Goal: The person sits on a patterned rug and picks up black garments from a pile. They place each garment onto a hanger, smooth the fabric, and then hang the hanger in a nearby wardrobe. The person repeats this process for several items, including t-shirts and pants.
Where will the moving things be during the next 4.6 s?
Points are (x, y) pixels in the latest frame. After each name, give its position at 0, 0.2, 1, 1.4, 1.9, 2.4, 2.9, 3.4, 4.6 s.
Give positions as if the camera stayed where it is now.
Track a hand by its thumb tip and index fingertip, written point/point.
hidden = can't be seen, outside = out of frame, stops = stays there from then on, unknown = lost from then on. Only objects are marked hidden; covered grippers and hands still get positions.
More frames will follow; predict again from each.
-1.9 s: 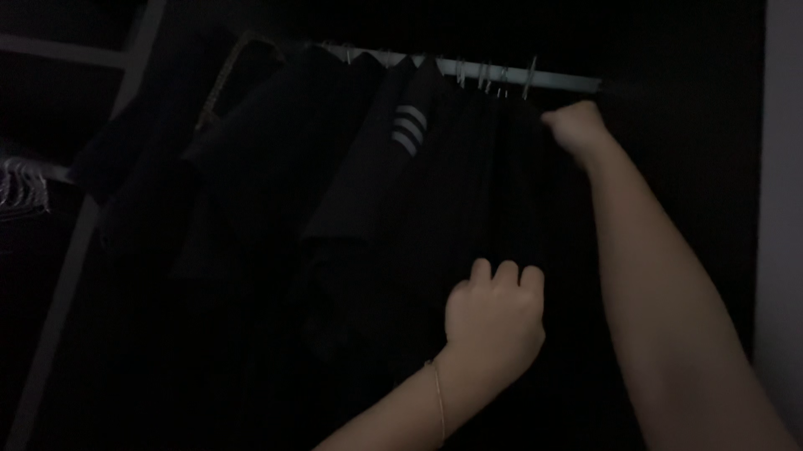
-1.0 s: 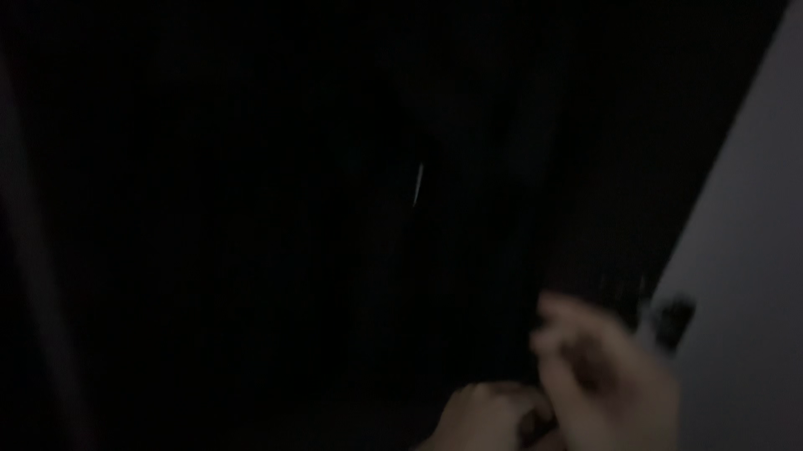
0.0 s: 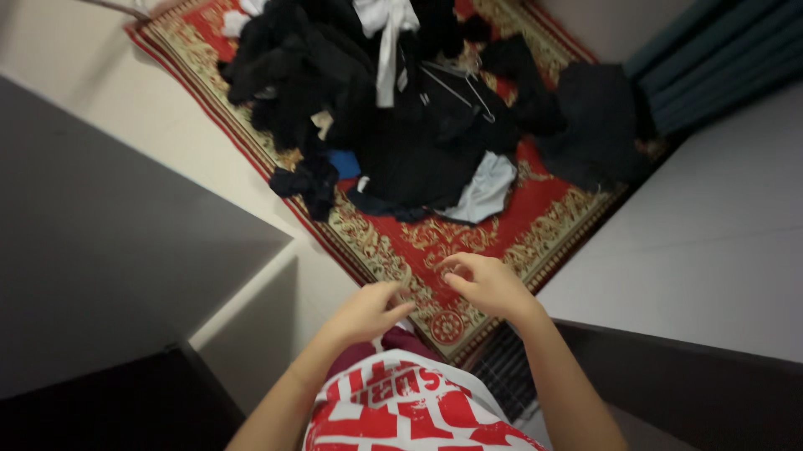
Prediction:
small dark garment with blue band: hidden (457, 126) (457, 126) (457, 126) (457, 126) (453, 119) (516, 61) (517, 54) (517, 54)
white wire hanger: (462, 88) (462, 88) (462, 88) (462, 88) (462, 88) (462, 88) (462, 88) (457, 87) (533, 50)
left hand: (410, 308)/(404, 299) (437, 269)/(427, 264) (435, 88)/(430, 98) (467, 96)/(462, 104) (498, 160)/(493, 167) (480, 187)/(478, 194) (492, 161)/(490, 168) (486, 181)/(488, 187) (498, 154)/(497, 160)
right hand: (445, 277)/(442, 263) (461, 261)/(458, 250) (465, 112)/(463, 111) (501, 133)/(498, 135) (529, 118)/(522, 112) (467, 129)/(464, 124) (513, 90)/(515, 86) (489, 114)/(489, 111) (484, 120)/(488, 115)

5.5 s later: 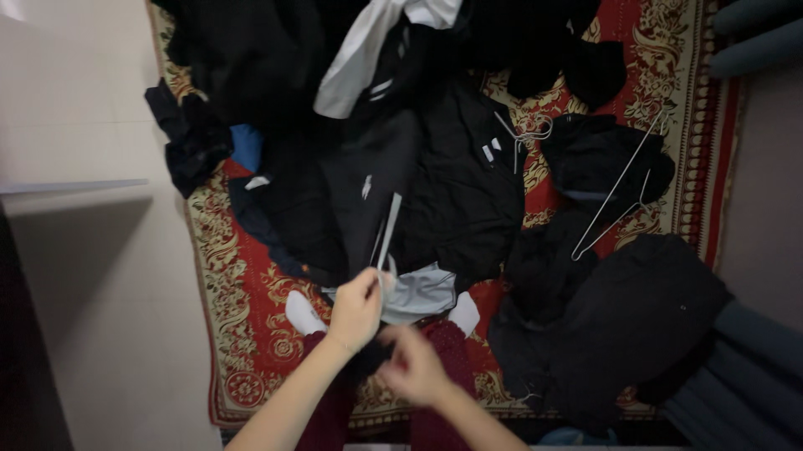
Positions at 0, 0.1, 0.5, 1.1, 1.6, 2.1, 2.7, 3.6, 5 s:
black t-shirt with white logo: (364, 207) (372, 215) (356, 295) (366, 306) (348, 341) (357, 436) outside (330, 387) (302, 250)
white wire hanger: (386, 244) (389, 275) (396, 393) (408, 405) (478, 401) (554, 445) outside hidden hidden
left hand: (385, 276)/(387, 278) (381, 308)/(380, 309) (392, 409)/(365, 410) (330, 373)/(347, 357) (337, 433)/(337, 419) outside outside outside unknown
right hand: (386, 370)/(386, 338) (413, 322)/(418, 288) (462, 318)/(505, 300) (402, 386)/(416, 398) (491, 374)/(489, 380) (598, 368)/(576, 372) (766, 322)/(698, 332) unknown

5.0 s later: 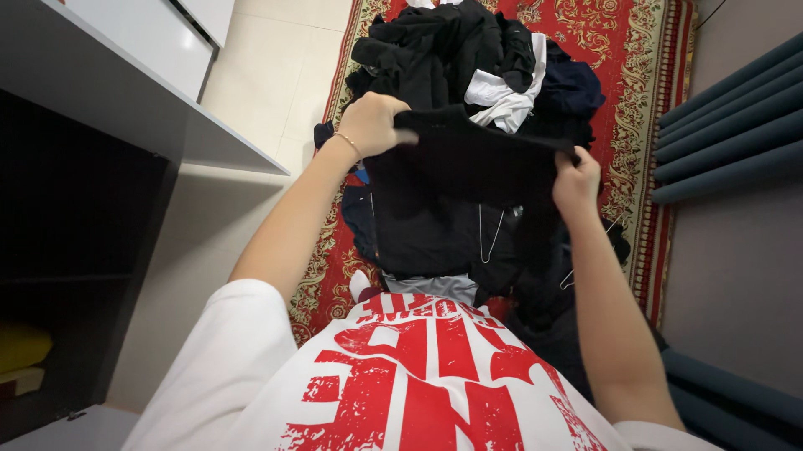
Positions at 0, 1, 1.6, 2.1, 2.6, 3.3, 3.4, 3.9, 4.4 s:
black t-shirt with white logo: (477, 165) (472, 165) (434, 99) (499, 158) (447, 210) (455, 207) (458, 211) (465, 215) (435, 217)
left hand: (415, 140)/(410, 118) (434, 205)/(424, 191) (305, 62)/(314, 36) (405, 227)/(396, 224) (461, 150)/(469, 158) (431, 209)/(445, 185) (432, 233)/(442, 195) (476, 188)/(479, 183) (450, 170)/(426, 187)
right hand: (559, 150)/(552, 153) (524, 114)/(513, 108) (561, 82)/(538, 73) (678, 45)/(656, 38) (491, 185)/(488, 180) (498, 177)/(492, 180) (499, 168)/(493, 175) (484, 146)/(478, 143) (451, 207)/(452, 210)

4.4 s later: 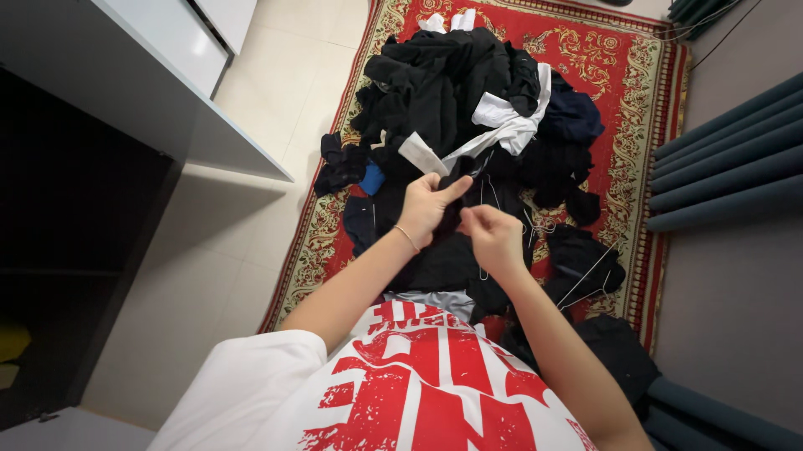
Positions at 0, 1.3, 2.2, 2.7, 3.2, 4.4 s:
black t-shirt with white logo: (449, 225) (489, 238) (481, 230) (422, 220) (449, 221) (463, 224)
left hand: (468, 181)/(442, 195) (459, 243)/(462, 214) (444, 207)/(460, 215) (380, 146)/(411, 147) (434, 162)/(465, 178) (438, 168)/(466, 178)
right hand: (465, 216)/(466, 220) (544, 205)/(533, 199) (541, 197)/(559, 165) (475, 281)/(469, 253) (458, 235)/(463, 208) (467, 242)/(472, 223)

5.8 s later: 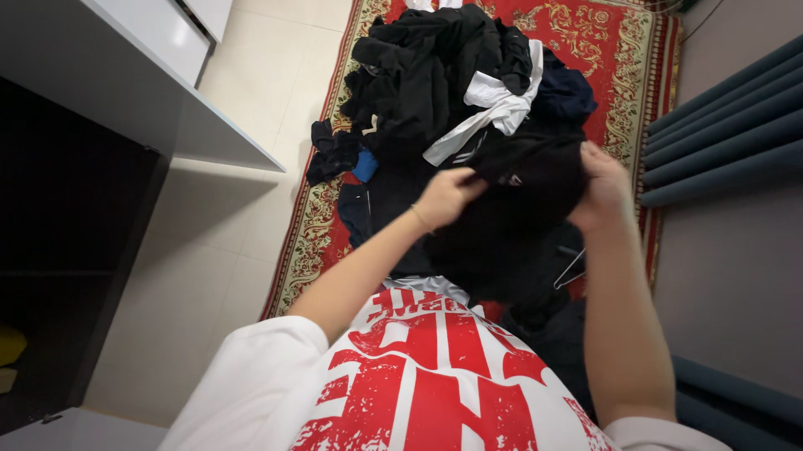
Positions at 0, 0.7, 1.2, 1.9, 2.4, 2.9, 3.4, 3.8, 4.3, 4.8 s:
black t-shirt with white logo: (521, 200) (474, 191) (462, 178) (460, 173) (508, 199) (535, 224) (525, 211) (496, 205) (452, 202) (470, 211)
left hand: (488, 184)/(493, 175) (437, 129)/(470, 144) (387, 107)/(416, 107) (366, 132)/(384, 137) (406, 208)/(403, 217) (500, 229)/(498, 208) (474, 198)/(476, 218) (461, 166)/(482, 169) (454, 156)/(473, 164) (479, 187)/(489, 182)
right hand: (577, 145)/(562, 140) (471, 246)/(478, 229) (572, 229)/(573, 222) (563, 166)/(556, 180) (591, 139)/(571, 151) (620, 146)/(597, 177) (643, 138)/(607, 149) (569, 166)/(564, 178) (465, 226)/(454, 216) (490, 175)/(468, 167)

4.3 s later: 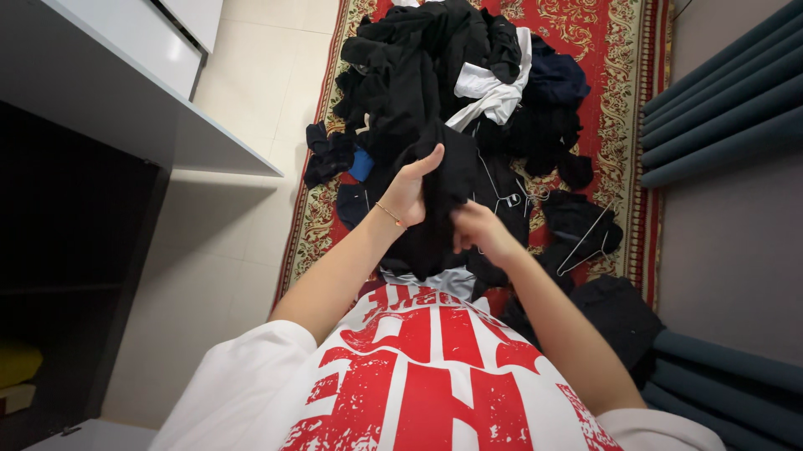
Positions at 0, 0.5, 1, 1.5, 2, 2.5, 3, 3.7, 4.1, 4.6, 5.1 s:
black t-shirt with white logo: (442, 194) (460, 202) (449, 182) (421, 184) (433, 190) (447, 189) (455, 175) (435, 171) (474, 170) (501, 169) (474, 187)
left hand: (439, 147)/(458, 154) (466, 176)/(477, 171) (398, 139)/(407, 127) (364, 124)/(372, 113) (382, 141)/(387, 133) (376, 140)/(385, 130) (369, 123)/(388, 125) (431, 170)/(425, 139) (425, 199)/(431, 185) (413, 184)/(430, 174) (472, 151)/(479, 151)
right hand: (457, 217)/(446, 208) (479, 165)/(457, 158) (533, 183)/(516, 159) (534, 187)/(537, 180) (523, 195)/(541, 206) (569, 166)/(563, 173) (600, 131)/(591, 147) (504, 136)/(503, 142) (544, 89)/(546, 99) (628, 83)/(619, 87) (536, 98)/(535, 87)

